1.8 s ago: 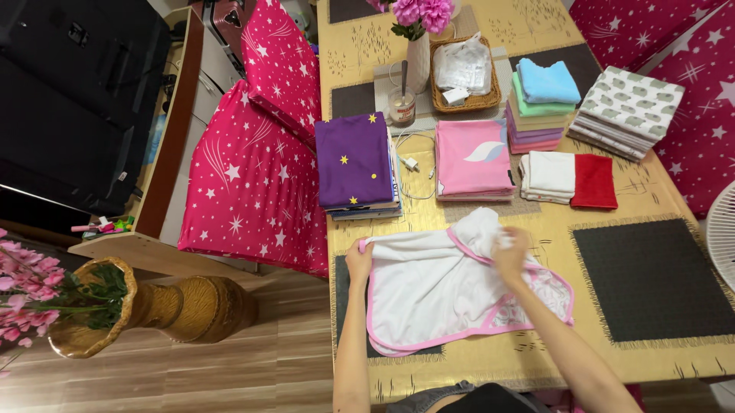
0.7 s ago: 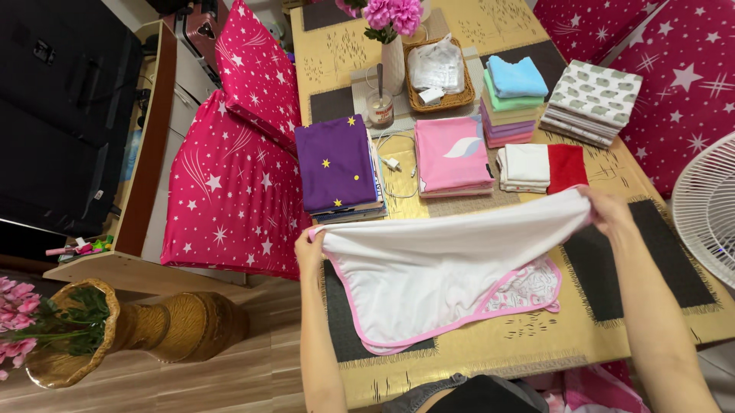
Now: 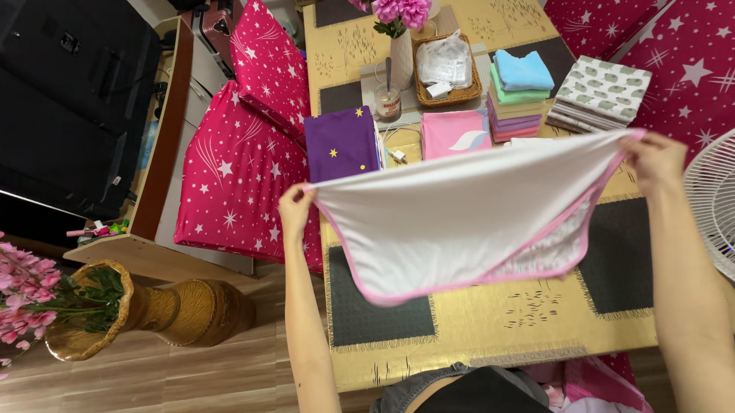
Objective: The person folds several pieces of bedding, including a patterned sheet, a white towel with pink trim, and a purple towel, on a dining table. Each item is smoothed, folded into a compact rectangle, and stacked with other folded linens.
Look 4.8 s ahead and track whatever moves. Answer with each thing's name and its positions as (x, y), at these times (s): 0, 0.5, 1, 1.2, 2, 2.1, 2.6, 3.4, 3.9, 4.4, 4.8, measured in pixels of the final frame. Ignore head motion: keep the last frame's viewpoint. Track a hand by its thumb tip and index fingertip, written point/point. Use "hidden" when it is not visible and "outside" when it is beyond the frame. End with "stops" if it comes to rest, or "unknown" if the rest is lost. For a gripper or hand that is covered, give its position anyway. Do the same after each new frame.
white towel with pink trim: (459, 220) (484, 234) (473, 283) (472, 284) (473, 282) (473, 285) (481, 299) (482, 293) (493, 256) (502, 222) (480, 217)
left hand: (313, 188)/(313, 185) (318, 293)/(318, 283) (346, 362)/(350, 356) (342, 305)/(341, 299) (367, 228)/(361, 216) (361, 232)/(357, 218) (376, 266)/(375, 267) (385, 234)/(383, 230) (375, 215)/(375, 209) (347, 219)/(353, 213) (321, 193)/(327, 183)
right hand: (625, 138)/(627, 132) (665, 246)/(661, 237) (623, 344)/(630, 330) (600, 291)/(611, 276) (556, 195)/(561, 196) (568, 191)/(568, 194) (581, 248)/(580, 247) (563, 217)/(565, 214) (623, 184)/(621, 177) (674, 181)/(666, 164) (696, 139)/(691, 129)

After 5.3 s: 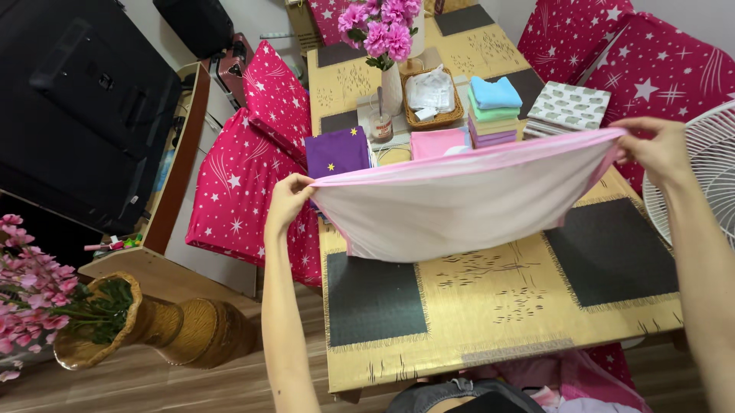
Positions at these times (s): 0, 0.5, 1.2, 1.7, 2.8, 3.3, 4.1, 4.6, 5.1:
white towel with pink trim: (459, 202) (456, 193) (457, 276) (460, 290) (453, 274) (452, 273) (451, 274) (461, 273) (466, 282)
left hand: (316, 185)/(317, 181) (308, 184)/(310, 176) (357, 360)/(360, 356) (344, 288)/(341, 284) (342, 224)/(337, 225) (427, 280)/(423, 261) (354, 328)/(347, 333) (372, 340)/(365, 342) (389, 358)/(387, 351)
right hand: (623, 135)/(617, 125) (621, 132)/(622, 124) (572, 309)/(589, 290) (573, 257)/(583, 251) (526, 196)/(530, 200) (454, 272)/(452, 253) (533, 288)/(576, 285) (580, 309)/(595, 310) (583, 311)/(590, 309)

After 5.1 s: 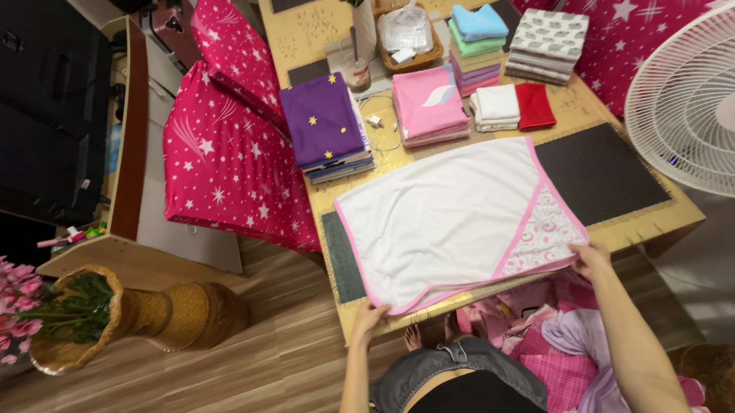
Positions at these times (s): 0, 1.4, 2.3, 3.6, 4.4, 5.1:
white towel with pink trim: (457, 224) (485, 220) (440, 234) (463, 161) (438, 249) (434, 226)
left hand: (389, 303)/(386, 298) (507, 135)/(506, 132) (318, 161)/(322, 163) (292, 201)/(296, 200) (359, 295)/(363, 291) (355, 188)/(355, 190)
right hand: (567, 239)/(572, 236) (589, 242)/(591, 236) (577, 175)/(569, 165) (632, 139)/(625, 125) (557, 277)/(549, 269) (482, 169)/(480, 171)

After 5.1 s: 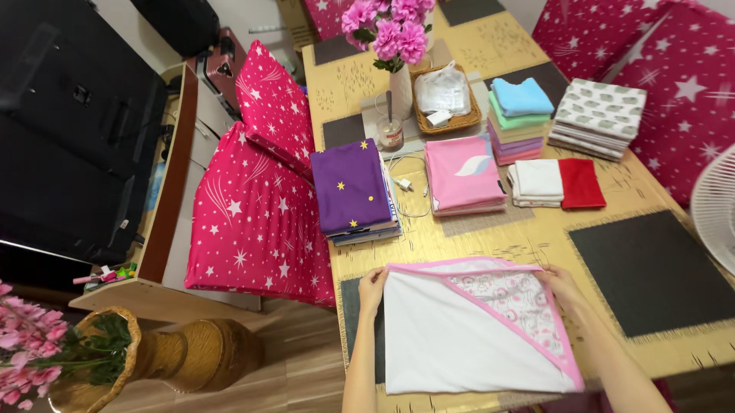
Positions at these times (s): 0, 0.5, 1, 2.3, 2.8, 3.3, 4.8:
white towel with pink trim: (473, 327) (463, 317) (464, 321) (456, 324) (460, 334) (450, 335) (466, 363)
left hand: (386, 270)/(386, 271) (397, 265)/(386, 259) (388, 268)/(385, 267) (383, 369)/(375, 364) (381, 377)/(377, 369) (350, 344)/(351, 332) outside
right hand: (531, 266)/(527, 265) (506, 271)/(512, 262) (493, 253)/(496, 257) (388, 278)/(384, 260) (416, 265)/(405, 253) (489, 248)/(480, 236) outside/(562, 406)

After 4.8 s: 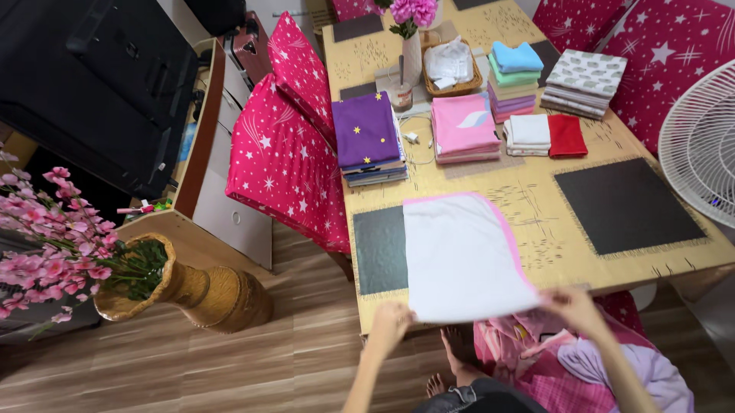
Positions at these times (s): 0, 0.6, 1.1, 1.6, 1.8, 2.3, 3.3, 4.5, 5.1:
white towel with pink trim: (462, 258) (463, 258) (457, 245) (455, 247) (455, 247) (461, 244) (460, 246) (454, 245) (458, 238)
left hand: (411, 318)/(413, 314) (404, 267)/(402, 256) (398, 218)/(390, 211) (449, 247)/(441, 229) (436, 247)/(431, 228) (416, 269)/(407, 267) (412, 274)/(407, 272) (408, 265)/(405, 266) (404, 255)/(394, 242)
right hand: (539, 300)/(540, 293) (531, 260)/(532, 251) (496, 203)/(499, 198) (461, 249)/(462, 227) (469, 251)/(475, 228) (411, 227)/(409, 212) (402, 209)/(406, 212) (404, 213)/(407, 207) (442, 187)/(443, 176)

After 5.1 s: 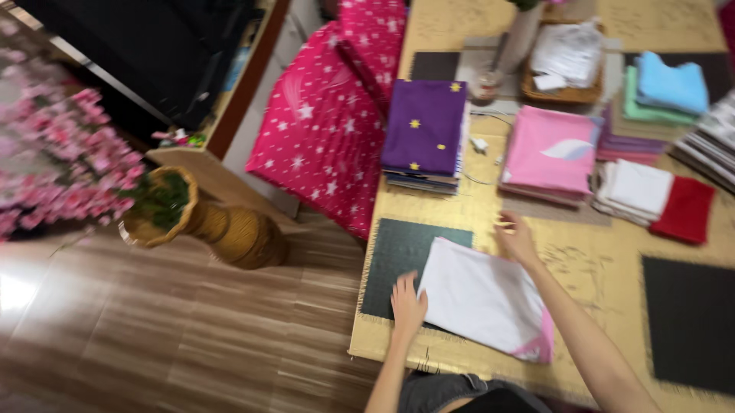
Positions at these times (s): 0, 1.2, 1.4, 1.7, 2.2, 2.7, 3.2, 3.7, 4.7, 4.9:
white towel with pink trim: (485, 298) (485, 298) (485, 298) (485, 298) (485, 298) (485, 298) (485, 298) (485, 298) (502, 292) (494, 302)
left hand: (424, 291)/(416, 274) (486, 289)/(488, 271) (476, 281)/(479, 259) (456, 267)/(448, 243) (460, 293)/(456, 268) (430, 313)/(418, 307) (430, 309)/(424, 300) (427, 297)/(419, 275) (450, 266)/(455, 247) (437, 286)/(449, 274)
right hand: (493, 225)/(498, 212) (498, 290)/(503, 268) (500, 291)/(512, 268) (514, 289)/(537, 269) (510, 311)/(526, 286) (473, 316)/(473, 291) (471, 317)/(471, 291) (489, 305)/(496, 280) (524, 281)/(524, 260) (479, 338)/(471, 314)

